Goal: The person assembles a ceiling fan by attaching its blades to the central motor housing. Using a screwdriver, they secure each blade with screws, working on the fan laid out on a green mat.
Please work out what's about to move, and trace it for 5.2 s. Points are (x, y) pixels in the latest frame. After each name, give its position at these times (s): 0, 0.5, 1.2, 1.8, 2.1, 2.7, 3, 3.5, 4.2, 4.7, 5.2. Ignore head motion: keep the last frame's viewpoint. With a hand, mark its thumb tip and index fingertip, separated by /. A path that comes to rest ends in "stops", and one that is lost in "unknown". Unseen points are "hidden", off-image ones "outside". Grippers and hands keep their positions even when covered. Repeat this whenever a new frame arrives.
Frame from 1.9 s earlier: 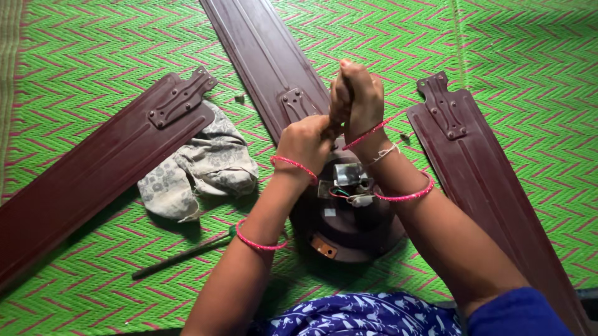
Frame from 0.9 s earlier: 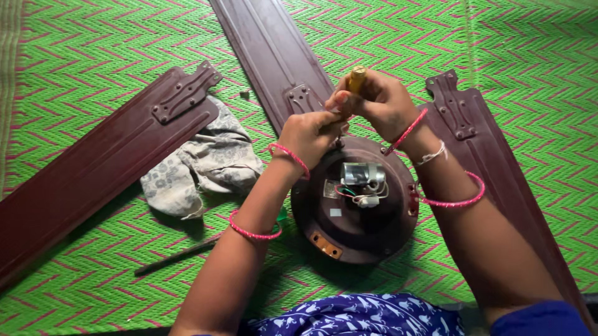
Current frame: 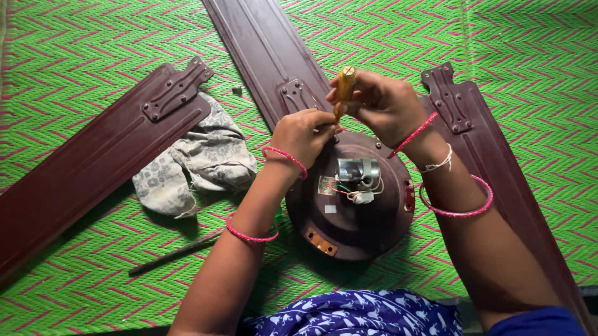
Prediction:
yellow-handled screwdriver: (344, 95) (346, 95) (349, 93) (341, 85) (326, 104) (327, 105) (320, 109) (323, 108) stops
left hand: (340, 128)/(335, 121) (339, 127)/(335, 127) (334, 128)/(337, 124) (336, 130)/(332, 128) (322, 138)/(317, 136) (327, 135)/(320, 134) (327, 136)/(320, 132) (326, 139)/(319, 132) (324, 136)/(317, 136) (327, 136)/(319, 126) (318, 128)/(321, 77)
right hand: (342, 108)/(332, 81) (341, 107)/(337, 85) (338, 105)/(348, 72) (335, 98)/(338, 70) (330, 112)/(318, 79) (324, 110)/(316, 71) (324, 124)/(305, 97) (322, 117)/(315, 94) (324, 108)/(321, 90) (316, 111)/(333, 100) (318, 117)/(329, 102)

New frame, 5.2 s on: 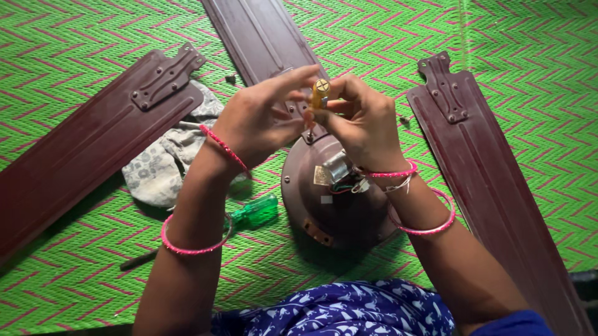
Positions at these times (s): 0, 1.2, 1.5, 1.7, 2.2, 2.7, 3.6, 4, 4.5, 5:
yellow-handled screwdriver: (318, 99) (322, 103) (318, 106) (317, 105) (319, 106) (321, 103) (322, 102) (316, 103) (330, 109) (327, 105)
left hand: (311, 123)/(314, 69) (316, 133)/(316, 126) (317, 131)/(315, 122) (317, 132)/(314, 124) (321, 132)/(303, 129) (310, 133)/(310, 122) (323, 128)/(308, 124) (316, 135)/(316, 127) (324, 133)/(314, 126) (324, 128)/(313, 124)
right hand: (311, 110)/(322, 95) (321, 110)/(311, 91) (318, 96)/(329, 79) (320, 98)/(327, 80) (318, 116)/(314, 86) (322, 92)/(319, 49) (324, 92)/(335, 68) (337, 82)/(321, 68) (319, 101)/(339, 80) (327, 88)/(340, 73)

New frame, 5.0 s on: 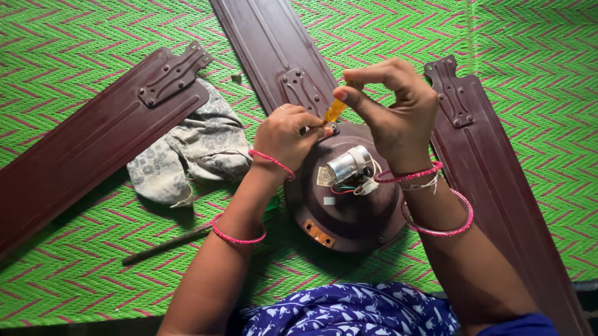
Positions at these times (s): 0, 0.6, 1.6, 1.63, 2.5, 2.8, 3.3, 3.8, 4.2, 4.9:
yellow-handled screwdriver: (335, 108) (328, 108) (330, 101) (330, 101) (321, 105) (318, 106) (323, 101) (344, 101) (335, 102) (327, 101)
right hand: (337, 91)/(350, 77) (338, 97)/(327, 83) (331, 83)/(342, 66) (330, 84)/(340, 66) (317, 98)/(322, 77) (328, 106)/(307, 76) (329, 98)/(320, 69) (346, 85)/(353, 68) (341, 97)/(332, 77) (330, 86)/(336, 64)

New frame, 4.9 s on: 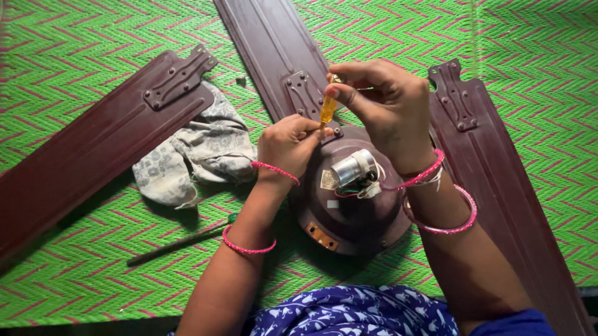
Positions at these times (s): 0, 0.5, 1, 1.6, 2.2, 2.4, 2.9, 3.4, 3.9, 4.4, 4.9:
yellow-handled screwdriver: (329, 105) (326, 112) (328, 108) (324, 114) (329, 113) (332, 114) (336, 113) (327, 129) (329, 126) (333, 127) (390, 118)
left hand: (329, 132)/(319, 129) (327, 131)/(331, 116) (338, 132)/(324, 121) (330, 129)/(334, 113) (338, 126)/(316, 122) (345, 122)/(321, 120) (330, 134)/(337, 109) (331, 142)/(327, 127) (338, 140)/(322, 130) (317, 154)/(320, 138) (313, 154)/(315, 149)
right hand: (332, 90)/(337, 69) (333, 103)/(324, 88) (338, 98)/(322, 88) (326, 103)/(324, 80) (340, 107)/(329, 85) (337, 102)/(338, 76) (341, 103)/(337, 90) (329, 125)/(323, 106) (326, 121)/(330, 100) (338, 119)/(336, 100) (438, 100)/(425, 91)

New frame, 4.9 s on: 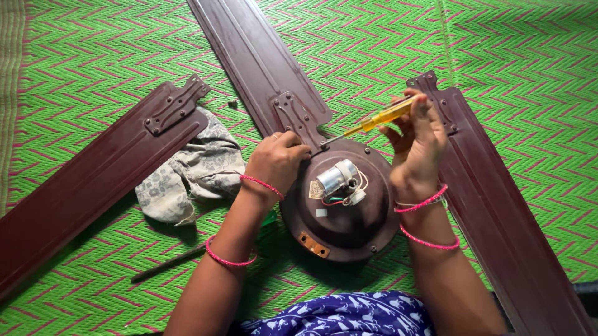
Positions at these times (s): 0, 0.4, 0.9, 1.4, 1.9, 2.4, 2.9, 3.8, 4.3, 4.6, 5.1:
yellow-handled screwdriver: (378, 119) (371, 132) (370, 130) (370, 132) (370, 132) (373, 130) (374, 134) (327, 87) (336, 90) stops
left hand: (305, 157)/(307, 152) (307, 156)/(308, 152) (298, 159)/(301, 151) (298, 157)/(299, 149) (305, 156)/(301, 150) (309, 157)/(298, 149) (296, 161)/(303, 153) (298, 173)/(283, 155) (305, 163)/(306, 155) (304, 163)/(309, 153) (310, 161)/(309, 155)
right hand: (424, 99)/(412, 91) (412, 116)/(399, 112) (415, 118)/(405, 111) (415, 119)/(404, 111) (414, 119)/(404, 111) (416, 119)/(406, 113) (417, 120)/(406, 113) (311, 96)/(313, 91) (319, 98)/(323, 93) stops

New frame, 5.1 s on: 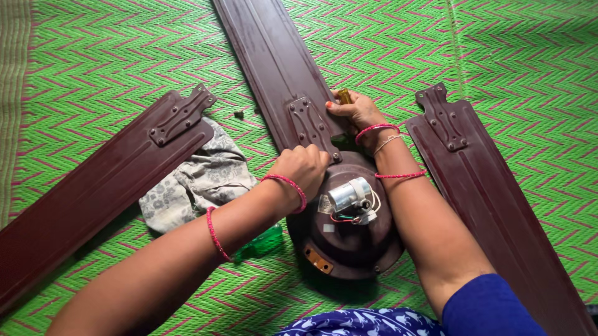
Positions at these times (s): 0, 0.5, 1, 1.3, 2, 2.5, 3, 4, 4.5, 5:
yellow-handled screwdriver: (345, 97) (339, 108) (331, 124) (324, 123) (321, 126) (322, 124) (322, 124) (320, 143) (321, 131) (325, 127)
left hand: (318, 168)/(316, 162) (308, 171)/(294, 164) (316, 156)/(322, 140) (317, 152)/(320, 139) (317, 150)/(315, 142) (321, 143)/(324, 131) (324, 142)/(320, 122) (324, 159)/(331, 149) (332, 150)/(321, 135) (324, 144)/(329, 122)
right hand: (327, 104)/(329, 96) (346, 78)/(345, 83) (361, 74)/(342, 89) (336, 88)/(314, 97) (314, 115)/(301, 89) (318, 121)/(298, 99) (318, 118)/(331, 103) (328, 146)/(311, 132) (315, 126)/(325, 105) (328, 109)/(333, 96)

